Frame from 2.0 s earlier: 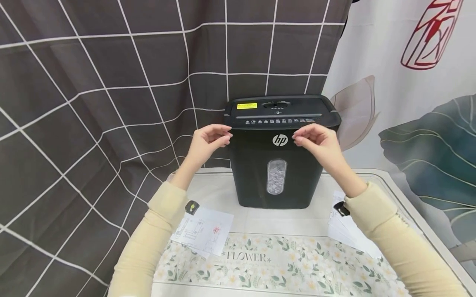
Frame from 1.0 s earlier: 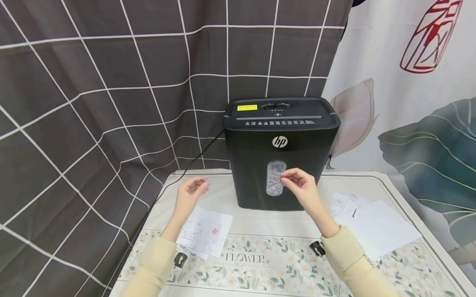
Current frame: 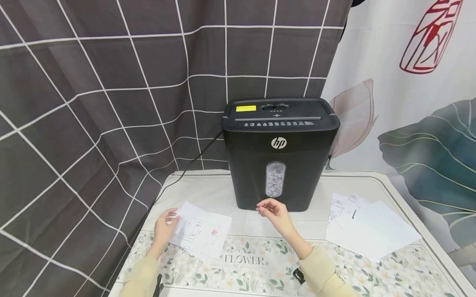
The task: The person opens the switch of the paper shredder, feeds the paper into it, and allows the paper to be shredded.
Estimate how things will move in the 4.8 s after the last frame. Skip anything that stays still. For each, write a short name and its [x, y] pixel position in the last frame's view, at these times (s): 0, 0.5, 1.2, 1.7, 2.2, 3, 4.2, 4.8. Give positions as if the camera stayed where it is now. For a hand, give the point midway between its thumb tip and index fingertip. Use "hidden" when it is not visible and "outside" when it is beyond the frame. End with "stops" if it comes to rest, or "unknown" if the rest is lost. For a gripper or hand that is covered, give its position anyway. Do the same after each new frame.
paper sheet with diagram and red mark: [201, 230] [201, 230] [201, 230] [196, 228] [194, 229] [191, 226] [214, 223] [229, 219]
left hand: [179, 214] [179, 218] [178, 223] [173, 222] [165, 220] [165, 222] [190, 216] [204, 214]
right hand: [262, 209] [248, 231] [241, 241] [241, 240] [242, 239] [244, 238] [255, 234] [262, 221]

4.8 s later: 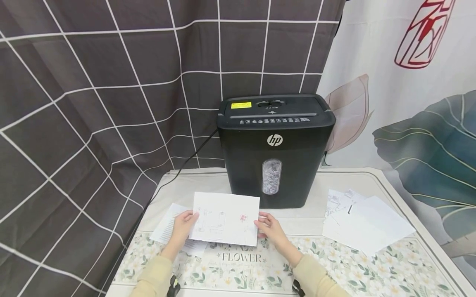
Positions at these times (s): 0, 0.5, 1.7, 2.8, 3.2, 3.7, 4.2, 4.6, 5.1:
paper sheet with diagram and red mark: [225, 219] [239, 212] [258, 201] [265, 165] [269, 139] [273, 100] [276, 88] [275, 90] [275, 95]
left hand: [200, 213] [212, 211] [229, 205] [228, 168] [228, 143] [231, 106] [237, 92] [238, 93] [240, 98]
right hand: [259, 218] [271, 213] [293, 204] [308, 171] [311, 146] [317, 110] [319, 98] [317, 99] [317, 104]

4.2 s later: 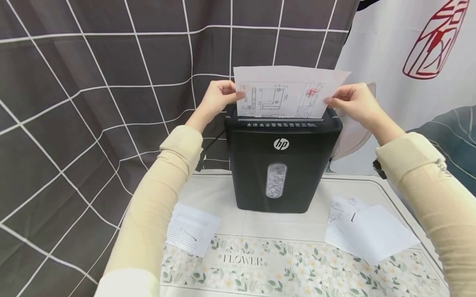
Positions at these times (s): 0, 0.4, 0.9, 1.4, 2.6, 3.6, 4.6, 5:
paper sheet with diagram and red mark: [285, 92] [284, 95] [283, 100] [282, 101] [283, 106] [280, 116] hidden hidden
left hand: [247, 95] [247, 96] [249, 101] [250, 105] [250, 110] [255, 109] stops
right hand: [328, 103] [325, 104] [325, 109] [324, 112] [323, 115] [317, 109] [314, 106] [309, 108]

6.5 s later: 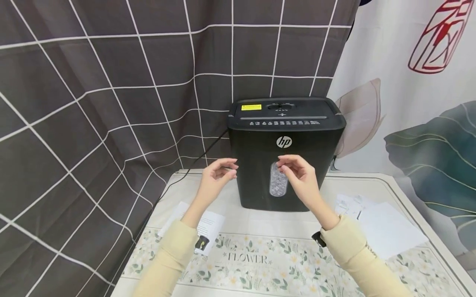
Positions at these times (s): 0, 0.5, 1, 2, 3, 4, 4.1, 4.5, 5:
paper sheet with text and black pen stroke: [199, 229] [199, 229] [199, 229] [199, 229] [199, 229] [195, 220] [195, 220] [194, 219] [201, 223]
left hand: [238, 167] [221, 194] [211, 207] [172, 218] [176, 224] [174, 224] [174, 224] stops
right hand: [285, 164] [271, 184] [250, 217] [238, 241] [237, 243] [243, 240] [245, 237] [251, 233] [258, 230]

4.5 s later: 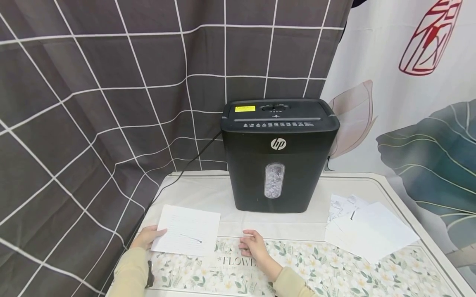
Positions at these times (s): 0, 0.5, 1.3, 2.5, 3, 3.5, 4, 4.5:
paper sheet with text and black pen stroke: [187, 230] [190, 229] [213, 224] [245, 225] [261, 221] [264, 215] [265, 203] [266, 183]
left hand: [167, 230] [171, 229] [191, 225] [219, 226] [230, 225] [230, 219] [227, 207] [228, 188]
right hand: [246, 236] [253, 232] [265, 226] [273, 227] [290, 221] [297, 216] [298, 207] [302, 187]

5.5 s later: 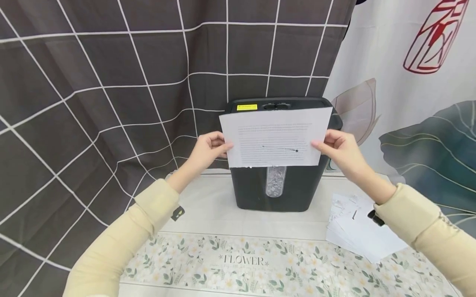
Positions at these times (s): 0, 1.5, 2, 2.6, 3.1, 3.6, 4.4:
paper sheet with text and black pen stroke: [274, 139] [279, 92] [284, 93] [281, 96] stops
left hand: [234, 144] [242, 96] [247, 98] [246, 102] [246, 105] [245, 107] [249, 100]
right hand: [315, 142] [317, 96] [320, 97] [316, 101] [316, 104] stops

